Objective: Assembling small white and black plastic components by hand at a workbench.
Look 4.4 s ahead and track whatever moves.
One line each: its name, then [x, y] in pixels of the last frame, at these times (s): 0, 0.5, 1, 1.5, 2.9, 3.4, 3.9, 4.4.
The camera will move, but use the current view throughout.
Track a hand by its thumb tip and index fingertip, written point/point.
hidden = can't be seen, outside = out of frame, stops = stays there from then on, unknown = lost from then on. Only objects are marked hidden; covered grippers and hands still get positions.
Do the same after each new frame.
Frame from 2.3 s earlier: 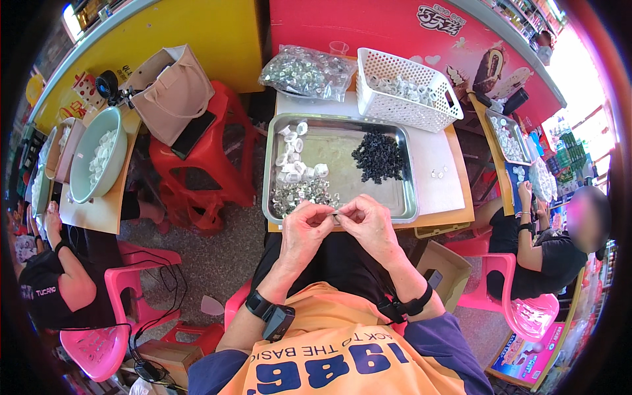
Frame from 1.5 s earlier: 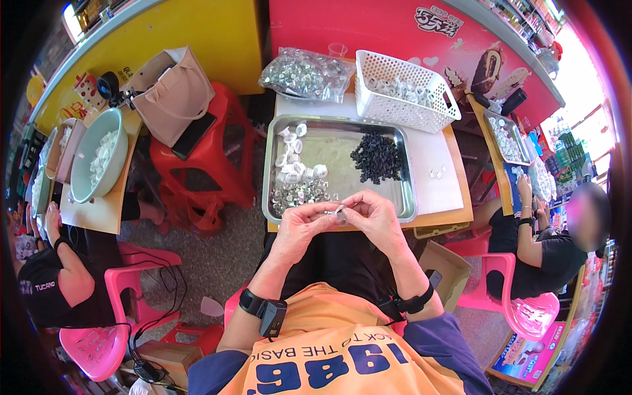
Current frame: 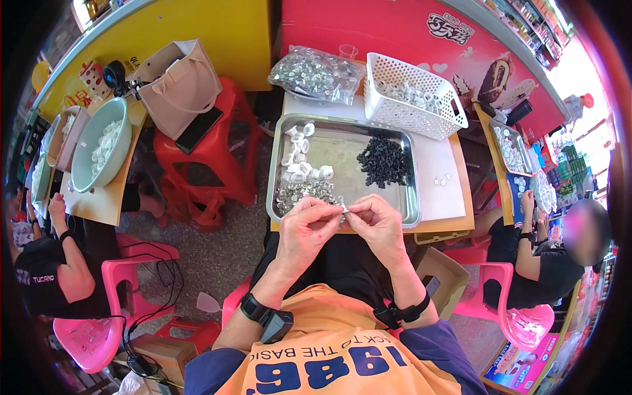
white round plastic socket: [344, 210] [345, 208] [432, 98] hidden hidden hidden hidden hidden
white round plastic socket: [326, 172] [326, 172] [326, 172] [329, 171] [315, 190] [317, 192] [326, 195] [326, 197]
small metal contact clip: hidden hidden hidden hidden [344, 211] [345, 197] [329, 196] hidden
left hand: [337, 218]/[340, 206] [337, 215]/[339, 205] [293, 187]/[295, 176] [287, 184]/[295, 179] [303, 189]/[308, 177] [305, 191]/[312, 180] [314, 196]/[319, 187] [314, 198]/[318, 190]
right hand: [350, 214]/[351, 209] [350, 212]/[351, 209] [433, 95]/[434, 90] [332, 177]/[326, 164] [352, 216]/[349, 210] [355, 189]/[350, 184] [334, 202]/[331, 192] [333, 212]/[331, 199]

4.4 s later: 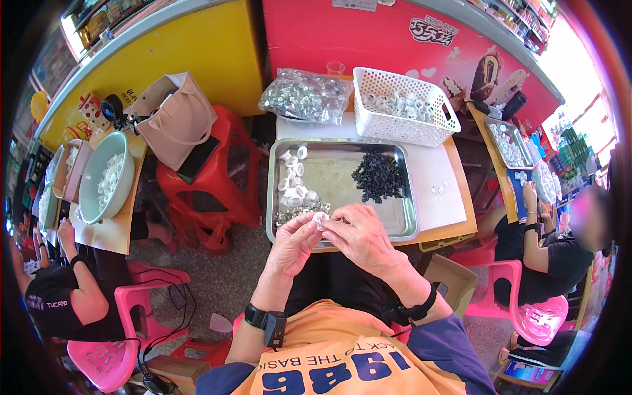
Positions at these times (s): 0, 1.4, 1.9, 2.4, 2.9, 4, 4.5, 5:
white round plastic socket: [320, 219] [328, 271] [330, 273] [322, 263] [321, 267] [306, 255] [328, 296] [333, 303]
small black plastic insert: hidden hidden hidden hidden hidden [384, 267] [358, 267] [355, 274]
left hand: [311, 220]/[315, 212] [325, 256]/[328, 254] [322, 260]/[330, 254] [308, 251]/[319, 247] [309, 254]/[322, 248] [273, 230]/[299, 228] [309, 271]/[328, 265] [315, 281]/[330, 275]
right hand: [329, 233]/[326, 221] [337, 273]/[333, 265] [335, 276]/[336, 270] [370, 198]/[369, 194] [369, 202]/[369, 195] [396, 262]/[388, 262] [372, 265]/[356, 257] [368, 272]/[357, 267]

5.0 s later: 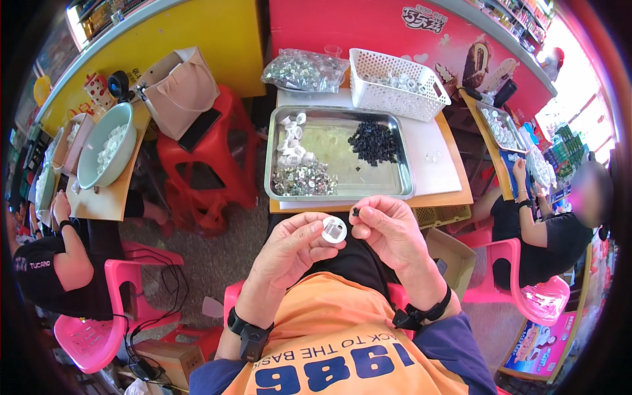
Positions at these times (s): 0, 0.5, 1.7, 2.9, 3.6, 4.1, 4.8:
white round plastic socket: [334, 230] [333, 234] [335, 242] [332, 244] [333, 228] stops
small black plastic insert: [355, 211] [356, 217] [334, 234] hidden [329, 222] stops
left hand: [314, 220]/[330, 218] [314, 223]/[329, 220] [319, 227]/[333, 228] [320, 230]/[331, 235] [324, 225]/[325, 218] [327, 226]/[327, 223] [328, 226]/[328, 222]
right hand: [368, 207]/[357, 203] [364, 213]/[358, 209] [341, 234]/[341, 226] [337, 237]/[337, 228] [336, 223]/[335, 218] stops

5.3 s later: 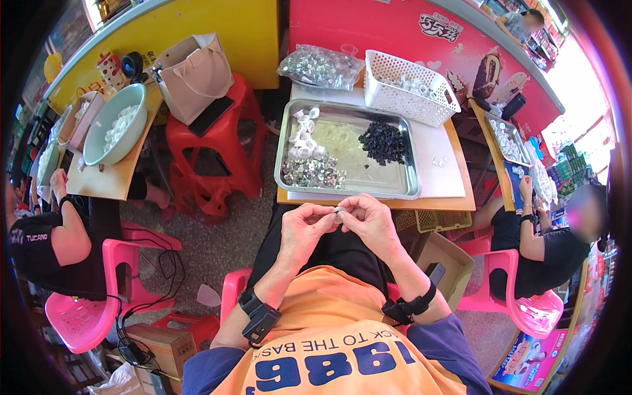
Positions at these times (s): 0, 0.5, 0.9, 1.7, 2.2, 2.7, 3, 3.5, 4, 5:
white round plastic socket: [339, 215] [351, 206] [351, 204] [343, 208] hidden hidden hidden hidden hidden hidden
white round plastic socket: [314, 113] [314, 113] [314, 113] [314, 113] [314, 113] [314, 113] [321, 117] [333, 164] [305, 164] [317, 174]
left hand: [333, 215]/[334, 209] [334, 221]/[346, 207] [340, 221]/[345, 207] [335, 215]/[332, 211] [287, 178]/[294, 171] [279, 164]/[288, 162] [286, 168]/[294, 166] [325, 169]/[331, 166] [292, 166]/[301, 163] [302, 173]/[313, 172]
right hand: [341, 212]/[341, 207] [353, 210]/[357, 201] [354, 208]/[358, 199] [350, 213]/[351, 207] [416, 105]/[416, 99] [317, 116]/[319, 116] [328, 119]/[326, 119] [338, 164]/[334, 160] [349, 177]/[346, 172] [350, 179]/[347, 175]

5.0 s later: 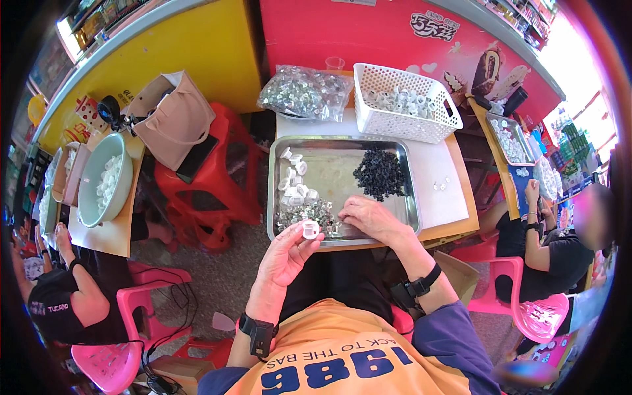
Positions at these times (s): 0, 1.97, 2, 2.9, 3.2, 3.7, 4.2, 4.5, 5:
small metal contact clip: [340, 219] [322, 233] [322, 233] hidden hidden hidden hidden hidden hidden
left hand: [296, 226]/[307, 221] [309, 235]/[313, 219] [309, 235]/[313, 219] [309, 233]/[316, 226] stops
right hand: [347, 219]/[343, 214] [327, 235]/[327, 229] [327, 236]/[326, 230] [321, 247]/[315, 236] [328, 242]/[320, 231] [327, 244]/[322, 234] [324, 245]/[320, 233] [370, 201]/[368, 196] [364, 208]/[364, 204]

